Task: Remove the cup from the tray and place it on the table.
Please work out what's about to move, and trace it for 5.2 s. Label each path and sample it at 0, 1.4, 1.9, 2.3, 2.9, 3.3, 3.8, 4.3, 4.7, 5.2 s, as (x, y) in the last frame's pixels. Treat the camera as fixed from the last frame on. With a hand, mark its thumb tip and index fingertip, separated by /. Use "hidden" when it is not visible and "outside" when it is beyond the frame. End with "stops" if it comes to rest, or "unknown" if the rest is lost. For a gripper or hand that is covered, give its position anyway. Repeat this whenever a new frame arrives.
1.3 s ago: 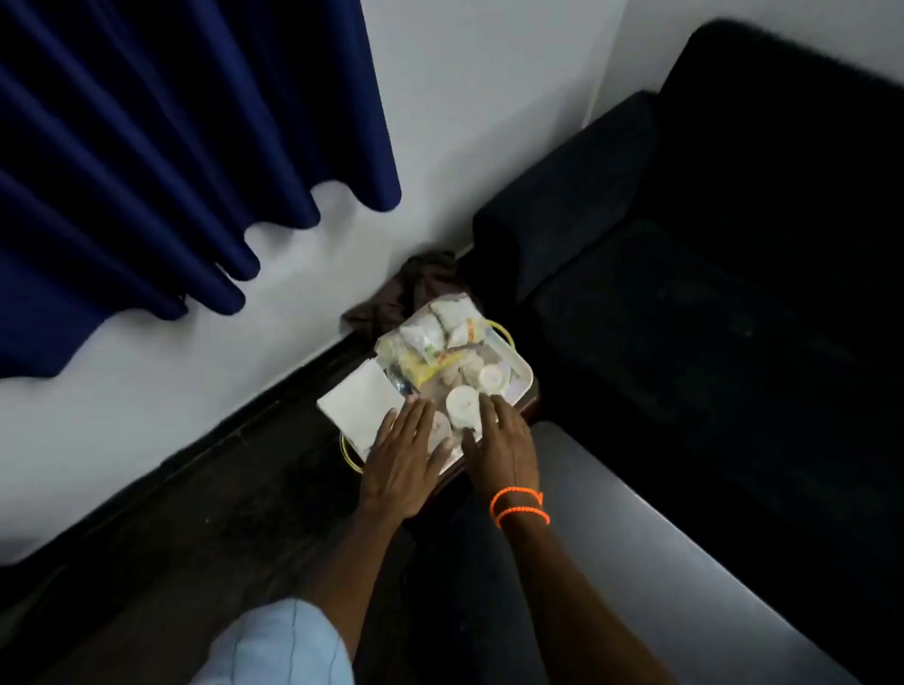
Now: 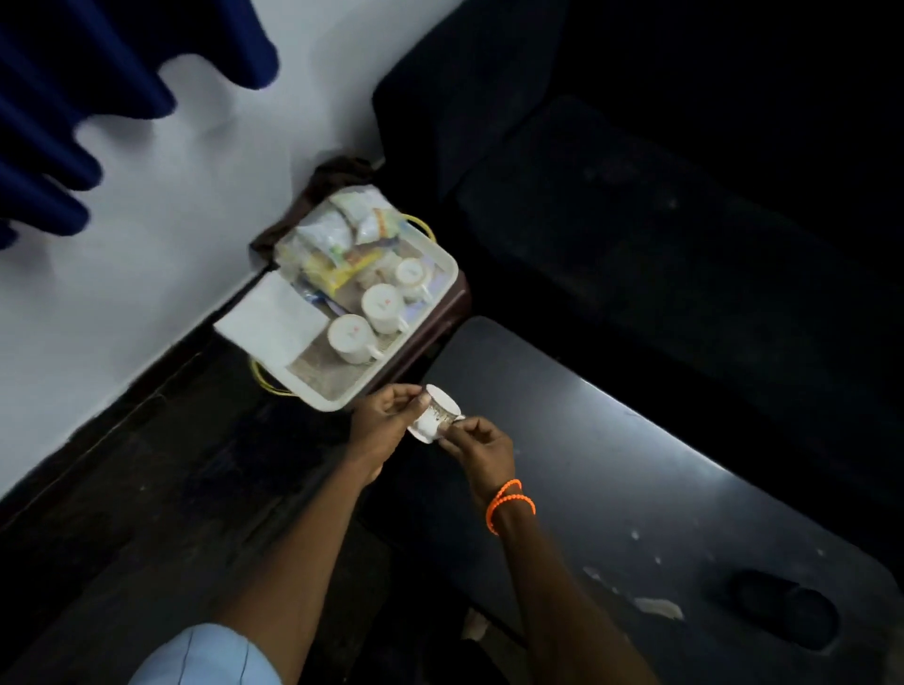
small patterned white cup: (435, 414) (582, 514) stops
plain white mug: (353, 339) (353, 339) (343, 346) (350, 364) (498, 470) (542, 521) stops
plain white mug: (384, 308) (384, 308) (384, 308) (384, 308) (384, 308) (384, 308) (384, 308) (391, 307) (407, 335) (492, 462)
left hand: (427, 404)/(423, 396) (399, 351)/(398, 356) (302, 317)/(338, 344) (340, 354)/(342, 343) (479, 465)/(504, 445) (512, 505)/(548, 493) (474, 413)/(489, 400) (366, 279)/(380, 298) (392, 326)/(389, 321) (469, 454)/(488, 436)
right hand: (442, 435)/(454, 437) (434, 425)/(456, 391) (361, 335)/(360, 338) (359, 379)/(389, 360) (477, 499)/(513, 485) (518, 537)/(554, 537) (466, 495)/(477, 504) (385, 317)/(413, 306) (412, 352)/(432, 352) (468, 480)/(502, 476)

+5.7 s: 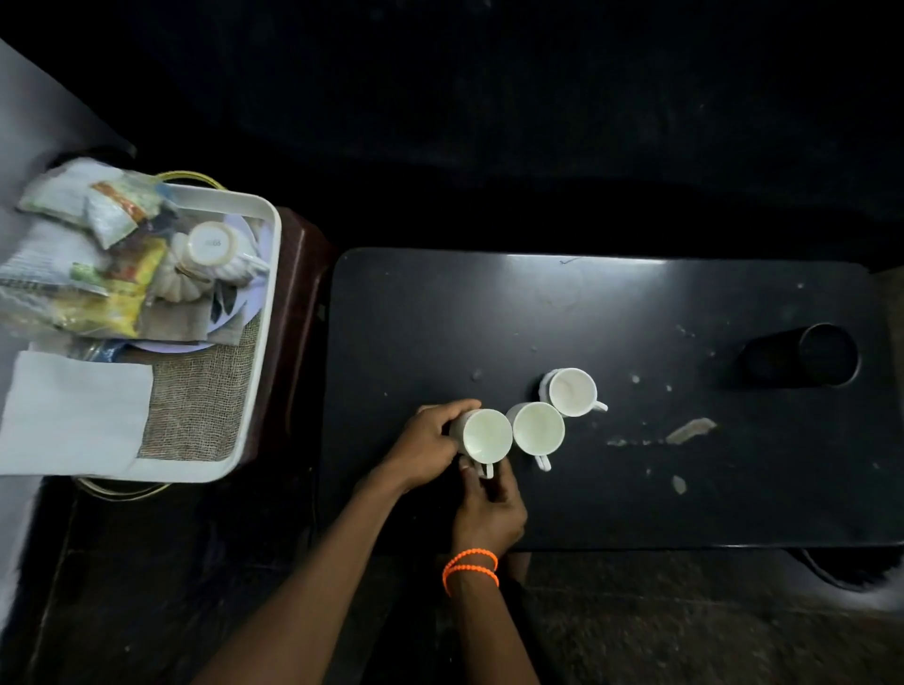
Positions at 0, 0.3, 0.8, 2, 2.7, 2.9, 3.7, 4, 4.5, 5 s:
small patterned white cup: (569, 391) (569, 391) (569, 391) (569, 391) (569, 391) (569, 391) (583, 402) (579, 394) (591, 405) (632, 489)
small textured white cup: (216, 249) (216, 249) (216, 249) (405, 344) (473, 374) stops
left hand: (450, 451)/(473, 408) (434, 454)/(464, 400) (232, 307)/(235, 276) (407, 388)/(390, 323) (445, 400)/(458, 352) (449, 385)/(443, 342) (590, 428)/(577, 385) (615, 425)/(563, 374) (596, 430)/(573, 382) (633, 524)/(626, 460)
right hand: (461, 463)/(492, 443) (469, 472)/(504, 470) (312, 374)/(325, 371) (439, 359)/(423, 320) (514, 347)/(501, 327) (568, 334)/(562, 331) (626, 368)/(596, 397) (632, 366)/(596, 385) (642, 375)/(599, 399) (683, 457)/(642, 473)

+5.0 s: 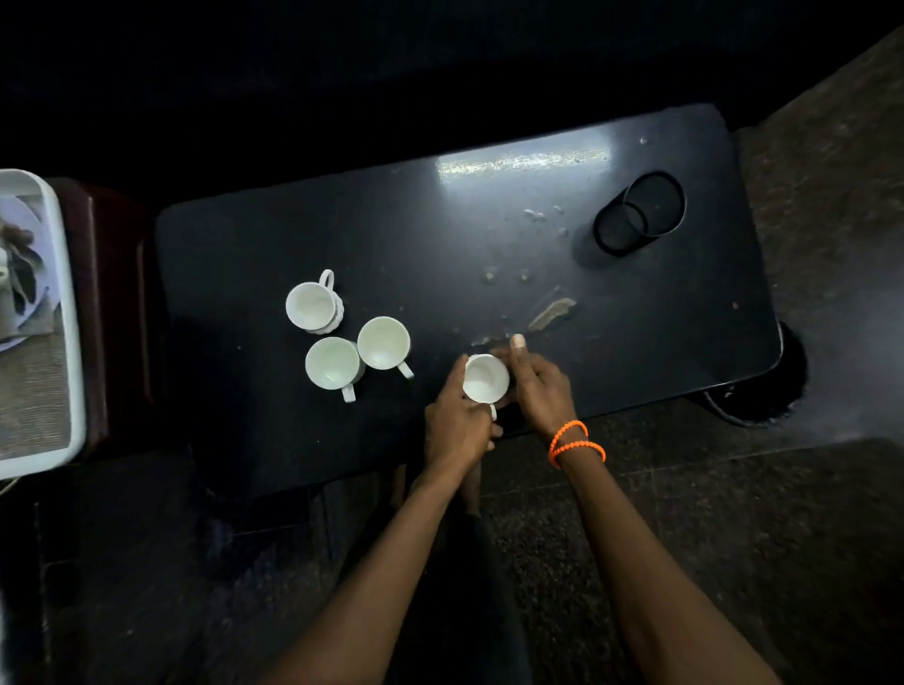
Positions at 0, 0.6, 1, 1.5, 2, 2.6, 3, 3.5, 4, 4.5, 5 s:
plain white mug: (383, 343) (383, 343) (384, 341) (393, 369) (390, 424) stops
plain white mug: (333, 363) (333, 363) (333, 363) (333, 363) (333, 363) (333, 363) (333, 363) (333, 363) (333, 363) (333, 363) (329, 335)
small textured white cup: (314, 306) (314, 306) (314, 306) (314, 306) (314, 306) (314, 306) (318, 307) (398, 274) (445, 290) stops
left hand: (481, 409)/(474, 353) (431, 420)/(437, 397) (392, 378)/(346, 332) (393, 399)/(370, 369) (393, 455)/(359, 409) (352, 442)/(313, 407) (291, 290)/(301, 287) (370, 253)/(390, 271) (415, 245)/(439, 285) (284, 299)/(295, 334) (270, 283)/(325, 334)
right hand: (512, 336)/(486, 361) (529, 340)/(520, 380) (399, 308)/(395, 343) (423, 333)/(402, 360) (419, 406)/(404, 405) (416, 391)/(402, 401) (347, 281)/(345, 326) (423, 230)/(396, 262) (478, 250)/(444, 276) (381, 308)/(391, 313) (329, 310)/(322, 313)

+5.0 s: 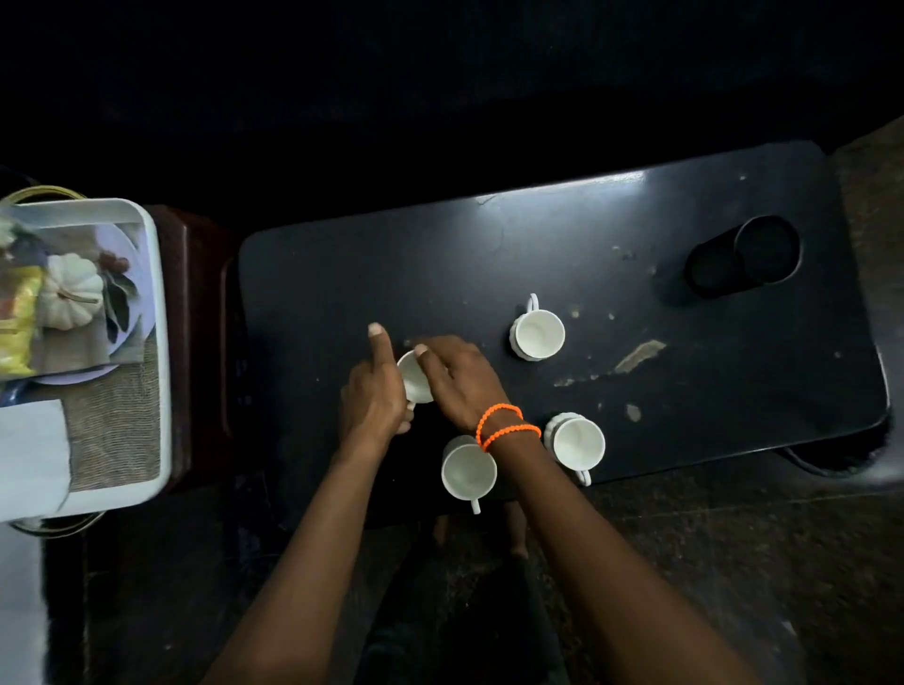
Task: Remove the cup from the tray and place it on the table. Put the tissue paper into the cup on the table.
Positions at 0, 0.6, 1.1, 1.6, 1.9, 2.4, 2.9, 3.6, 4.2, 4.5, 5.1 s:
plain white mug: (417, 376) (435, 353) (437, 353) (436, 344) (436, 344) (436, 344) (440, 345) stops
white tissue paper: (31, 458) (31, 458) (31, 458) (31, 458) (31, 458) (31, 458) (31, 458) (31, 458) (31, 458) (31, 458) (10, 471)
left hand: (370, 325)/(411, 374) (395, 311)/(423, 324) (458, 383)/(426, 319) (466, 376)/(411, 321) (507, 483)/(461, 424) (500, 496)/(465, 431) (465, 368)/(432, 303) (463, 353)/(416, 295) (94, 424)/(24, 410) outside outside
right hand: (423, 352)/(411, 353) (445, 362)/(447, 341) (495, 342)/(538, 307) (520, 355)/(576, 318) (530, 447)/(575, 409) (538, 449)/(572, 413) (512, 359)/(543, 314) (481, 335)/(523, 295) (128, 406)/(125, 364) (31, 437)/(33, 395) (5, 457)/(23, 451)

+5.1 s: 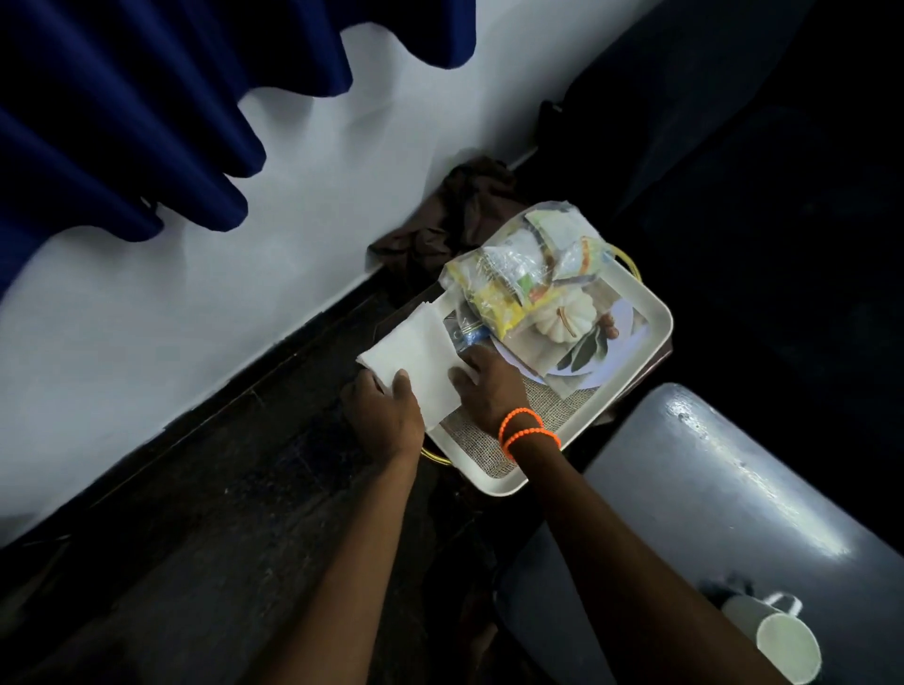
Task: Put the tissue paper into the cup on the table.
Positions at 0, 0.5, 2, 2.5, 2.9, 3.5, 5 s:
white tissue paper: (415, 362) (569, 396) outside outside outside outside outside
left hand: (403, 371)/(386, 375) (545, 363)/(566, 366) outside outside outside outside outside
right hand: (455, 372)/(459, 375) (606, 413)/(591, 369) outside outside outside outside outside

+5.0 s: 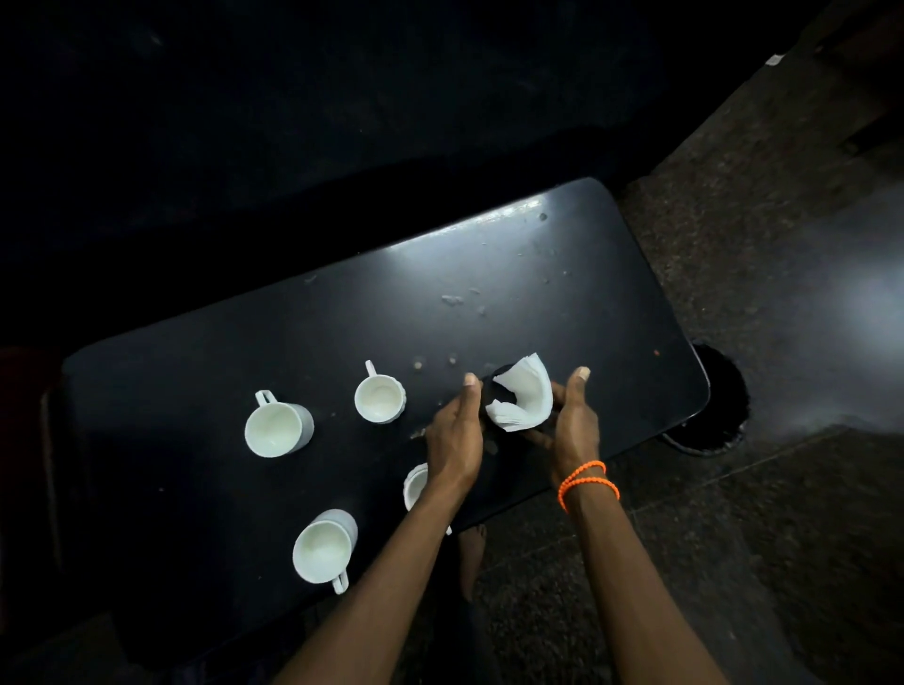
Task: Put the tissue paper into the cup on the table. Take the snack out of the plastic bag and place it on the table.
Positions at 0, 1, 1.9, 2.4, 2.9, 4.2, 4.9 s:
white tissue paper: (523, 394) (498, 407) stops
dark tumbler cup: (508, 395) (470, 413) stops
left hand: (473, 374)/(500, 383) (74, 382)/(141, 371) outside outside outside outside outside
right hand: (582, 368)/(528, 382) (153, 303)/(191, 295) outside outside outside (145, 441)/(133, 437) (25, 490)/(85, 467)

